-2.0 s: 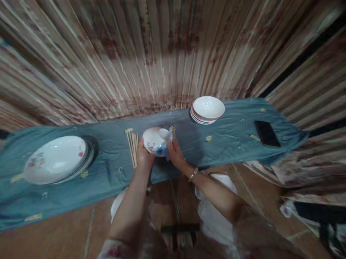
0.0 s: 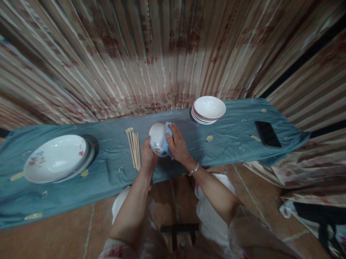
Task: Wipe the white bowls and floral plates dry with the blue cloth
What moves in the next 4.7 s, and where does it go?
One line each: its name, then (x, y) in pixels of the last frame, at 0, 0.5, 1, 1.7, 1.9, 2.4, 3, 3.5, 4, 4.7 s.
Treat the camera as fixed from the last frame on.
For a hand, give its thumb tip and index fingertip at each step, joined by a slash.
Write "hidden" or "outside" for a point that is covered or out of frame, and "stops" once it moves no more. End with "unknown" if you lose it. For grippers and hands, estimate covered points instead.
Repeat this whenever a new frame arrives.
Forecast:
blue cloth: (168, 140) (170, 143) (166, 147) (166, 145) (166, 143) (165, 145) (168, 147) (166, 143) (168, 146) (163, 144)
right hand: (168, 135)/(168, 126) (173, 136)/(172, 130) (166, 149)/(172, 136) (167, 149)/(165, 135) (167, 148)/(164, 135) (166, 144)/(167, 131) (170, 148)/(167, 138) (167, 146)/(166, 133) (170, 146)/(169, 134) (165, 148)/(159, 136)

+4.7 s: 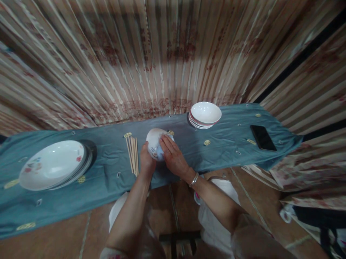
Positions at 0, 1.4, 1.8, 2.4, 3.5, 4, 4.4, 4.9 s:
white bowl with blue flower pattern: (157, 142) (160, 139) (163, 144) (160, 146) (153, 143) (158, 147) (163, 151) (167, 148)
blue cloth: (162, 149) (157, 149) (168, 141) (172, 148) (158, 151) (155, 152) (162, 147) (175, 141)
left hand: (148, 142)/(154, 137) (155, 144)/(157, 148) (156, 143)/(159, 148) (147, 142)/(154, 138) (145, 142)/(152, 136) unknown
right hand: (163, 153)/(158, 141) (158, 151)/(155, 137) (167, 135)/(165, 127) (173, 136)/(169, 140) (157, 156)/(161, 138) (156, 156)/(152, 141) (161, 145)/(159, 130) (171, 130)/(167, 134)

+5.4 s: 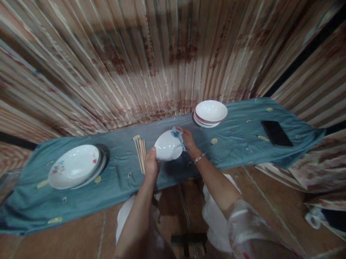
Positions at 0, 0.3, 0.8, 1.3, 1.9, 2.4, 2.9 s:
white bowl with blue flower pattern: (169, 145) (170, 147) (164, 150) (162, 144) (180, 143) (175, 143) (166, 141)
blue cloth: (180, 137) (176, 133) (172, 136) (179, 135) (186, 133) (178, 134) (176, 145)
left hand: (155, 147)/(159, 148) (158, 148)/(159, 146) (158, 146)/(156, 148) (152, 143)/(152, 144) (168, 143)/(168, 142) (168, 138)/(165, 139) (155, 138)/(154, 139)
right hand: (174, 126)/(173, 131) (172, 126)/(174, 134) (170, 129)/(170, 138) unknown

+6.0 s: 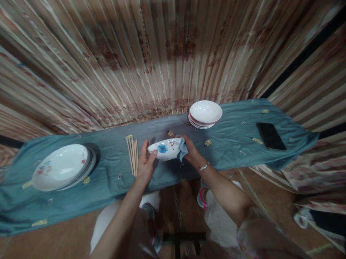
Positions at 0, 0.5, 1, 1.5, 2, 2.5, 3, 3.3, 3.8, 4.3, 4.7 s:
white bowl with blue flower pattern: (165, 149) (164, 151) (166, 143) (163, 143) (161, 143) (166, 144) (166, 147) (163, 146) (165, 145) (170, 145) (170, 146)
blue cloth: (183, 150) (184, 153) (183, 150) (178, 150) (177, 155) (164, 155) (164, 137) (170, 139) (165, 154) (165, 152) (166, 144)
left hand: (157, 150)/(149, 140) (160, 153)/(142, 138) (158, 149)/(159, 147) (161, 153)/(154, 143) (161, 154)/(150, 142) (163, 155)/(154, 143) (164, 156)/(154, 145) (163, 155)/(153, 144) (164, 155)/(153, 143) (167, 156)/(158, 143) (167, 156)/(159, 143)
right hand: (177, 135)/(175, 139) (176, 142)/(173, 139) (180, 139)/(177, 131) (173, 142)/(172, 133) (174, 147)/(171, 145) (158, 152)/(154, 148) (164, 147)/(159, 137) (169, 147)/(165, 140) (165, 154)/(162, 153) (162, 151)/(156, 145) (165, 151)/(159, 143)

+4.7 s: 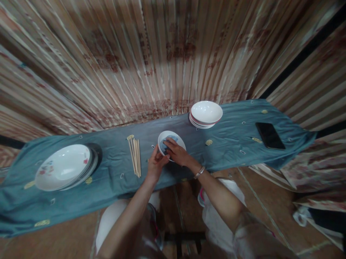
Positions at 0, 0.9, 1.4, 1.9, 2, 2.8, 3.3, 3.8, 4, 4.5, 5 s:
white bowl with blue flower pattern: (172, 145) (173, 145) (176, 146) (171, 144) (171, 144) (171, 140) (177, 131) (207, 107) (208, 106) (207, 110) (208, 112)
blue cloth: (168, 143) (172, 153) (171, 140) (179, 141) (178, 142) (187, 151) (190, 151) (210, 128) (209, 124) (209, 123) (212, 126)
left hand: (170, 155)/(161, 143) (170, 154)/(162, 142) (174, 155)/(167, 144) (171, 154)/(160, 142) (170, 154)/(159, 142) (169, 150)/(157, 137) (176, 141)/(164, 130) (202, 117)/(190, 105) (201, 114)/(192, 103) (196, 115)/(195, 107) (193, 120)/(188, 114)
right hand: (167, 151)/(161, 143) (166, 150)/(159, 144) (172, 147)/(168, 135) (177, 149)/(174, 143) (176, 151)/(174, 146) (183, 142)/(179, 147) (189, 139)/(188, 142) (219, 119)/(215, 119) (218, 117)/(215, 114) (216, 117)/(220, 110) (221, 116)/(230, 112)

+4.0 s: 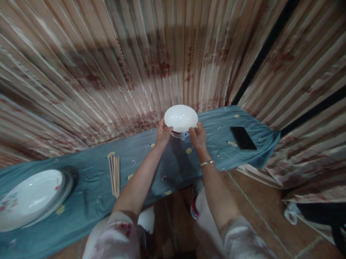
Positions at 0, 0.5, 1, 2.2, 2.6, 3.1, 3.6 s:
blue cloth: (185, 135) (186, 134) (189, 137) (129, 186) (97, 201) (71, 204) (92, 195)
white floral plate: (29, 199) (29, 199) (29, 199) (29, 199) (36, 199) (36, 200) (66, 186)
left hand: (175, 127)/(168, 117) (174, 127)/(172, 120) (171, 133)/(166, 127) (82, 183)/(76, 174) (22, 215)/outside (31, 217)/(19, 210) (57, 203)/(52, 192)
right hand: (191, 128)/(190, 125) (191, 128)/(195, 121) (194, 127)/(203, 121) (125, 176)/(123, 180) (84, 193)/(86, 184) (56, 194)/(63, 185) (87, 182)/(93, 174)

